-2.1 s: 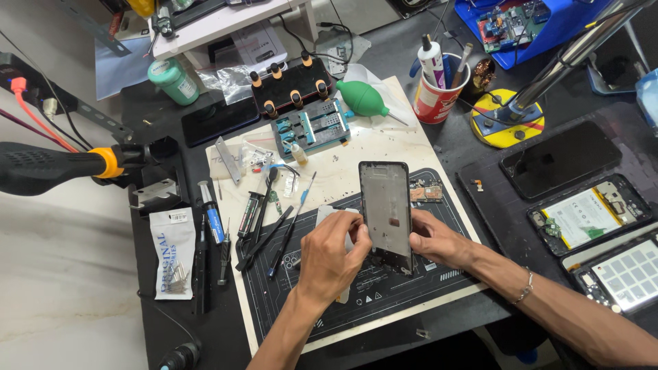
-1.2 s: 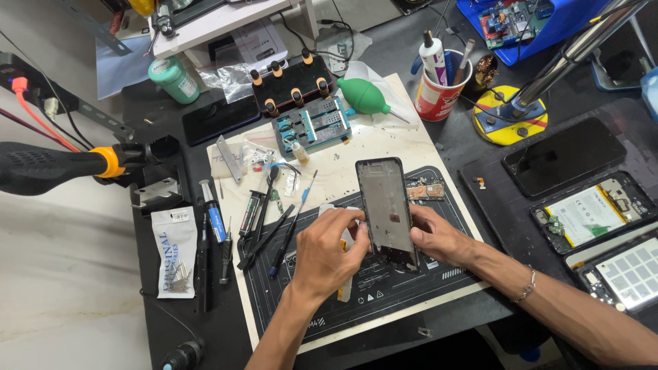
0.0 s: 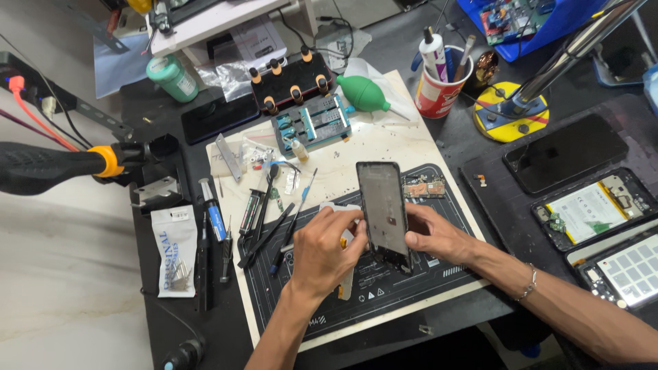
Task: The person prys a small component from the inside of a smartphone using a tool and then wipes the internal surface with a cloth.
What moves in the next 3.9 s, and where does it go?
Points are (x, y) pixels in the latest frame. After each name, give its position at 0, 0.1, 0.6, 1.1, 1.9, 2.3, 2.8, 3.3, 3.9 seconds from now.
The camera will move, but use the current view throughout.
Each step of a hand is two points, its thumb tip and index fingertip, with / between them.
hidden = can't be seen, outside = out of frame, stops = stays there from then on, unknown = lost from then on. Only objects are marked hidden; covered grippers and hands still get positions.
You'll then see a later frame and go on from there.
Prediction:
right hand: (411, 239)/(381, 217) (412, 239)/(381, 217) (403, 253)/(378, 215) (410, 247)/(381, 218) (415, 233)/(394, 212) stops

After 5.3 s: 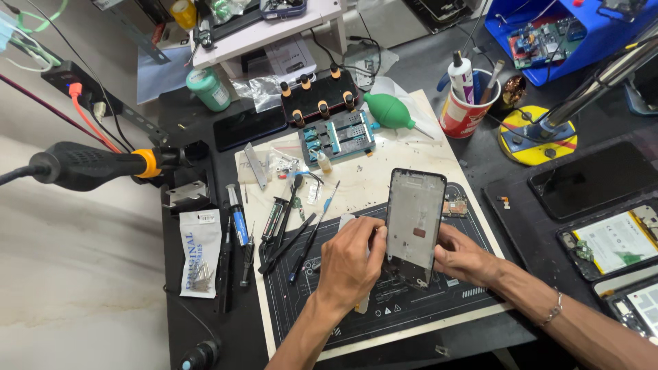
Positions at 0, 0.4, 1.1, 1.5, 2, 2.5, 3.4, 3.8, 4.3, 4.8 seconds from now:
black smartphone frame with grey inner plate: (414, 226) (415, 224) (414, 223) (413, 227) (411, 224) (410, 227) (411, 222) (418, 213) (419, 210) (421, 207)
left hand: (382, 230)/(380, 230) (383, 231)/(380, 230) (384, 235)/(382, 228) (385, 230)/(382, 232) (383, 230)/(384, 229) (385, 231)/(383, 234) (387, 229)/(383, 228) (366, 231)/(373, 198) (370, 236)/(382, 207) (375, 238)/(389, 220)
right hand: (440, 248)/(416, 227) (441, 249)/(414, 228) (438, 248)/(414, 225) (438, 254)/(408, 228) (438, 248)/(412, 227) (437, 251)/(410, 229) (437, 243)/(410, 223) (440, 240)/(416, 212) (447, 228)/(410, 211) (447, 226)/(414, 208)

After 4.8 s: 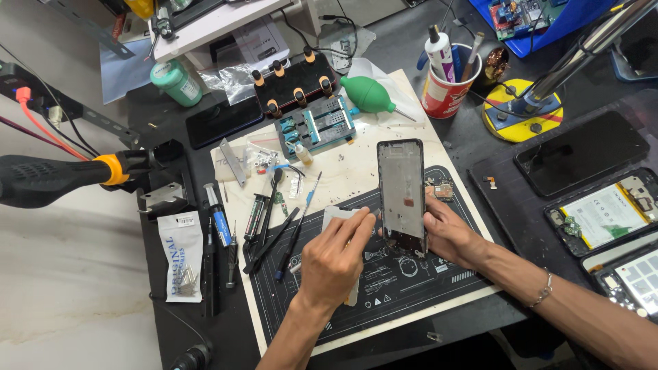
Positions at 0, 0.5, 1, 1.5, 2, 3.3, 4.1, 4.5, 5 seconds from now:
left hand: (355, 233)/(367, 214) (359, 231)/(369, 214) (359, 231)/(372, 216) (355, 232)/(368, 215) (356, 233)/(370, 218) (360, 230)/(366, 214) (368, 234)/(372, 219) (368, 235)/(372, 219) (355, 227)/(362, 213)

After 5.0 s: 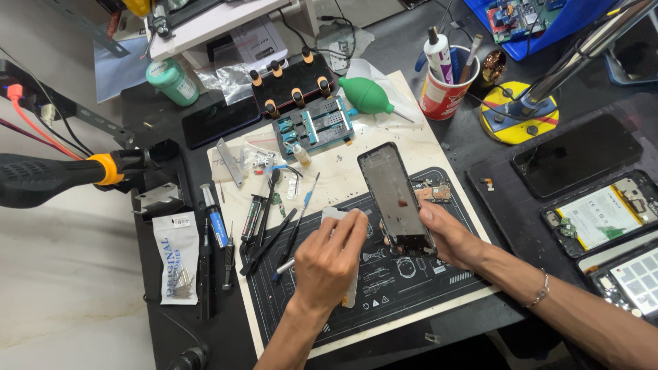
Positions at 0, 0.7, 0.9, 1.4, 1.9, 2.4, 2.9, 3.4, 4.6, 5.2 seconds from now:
left hand: (353, 228)/(360, 214) (365, 235)/(369, 219) (359, 235)/(365, 218) (366, 235)/(369, 220) (366, 239)/(370, 222) (365, 234)/(369, 219) (363, 234)/(366, 217) (353, 228)/(359, 214) (363, 238)/(368, 223) (365, 235)/(368, 222)

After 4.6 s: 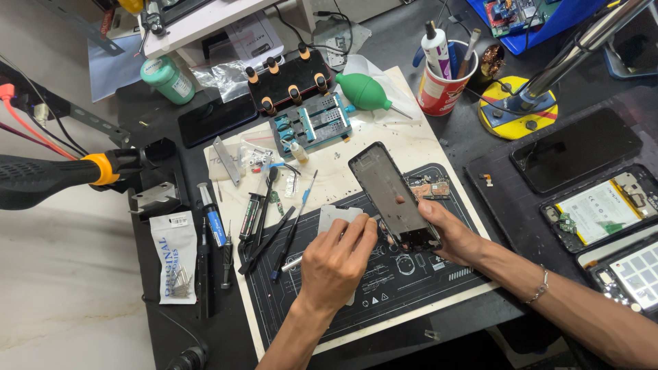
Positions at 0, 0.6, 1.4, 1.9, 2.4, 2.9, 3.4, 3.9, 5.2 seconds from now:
right hand: (425, 204)/(390, 208) (423, 203)/(390, 205) (423, 201)/(391, 210) (425, 197)/(393, 199) (425, 198)/(392, 198) (424, 196)/(393, 195) (423, 196)/(391, 198) (422, 198)/(389, 201) (421, 201)/(386, 209)

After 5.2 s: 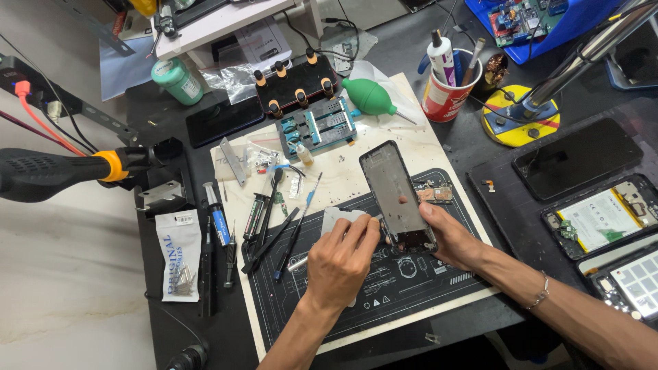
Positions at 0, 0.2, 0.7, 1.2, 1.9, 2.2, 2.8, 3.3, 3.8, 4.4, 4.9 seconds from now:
left hand: (367, 233)/(371, 220) (353, 228)/(359, 214) (364, 234)/(371, 220) (360, 228)/(367, 216) (356, 228)/(362, 213) (360, 236)/(370, 221) (361, 231)/(367, 217) (361, 234)/(369, 221) (358, 233)/(367, 219) (357, 228)/(367, 216) (357, 227)/(360, 212)

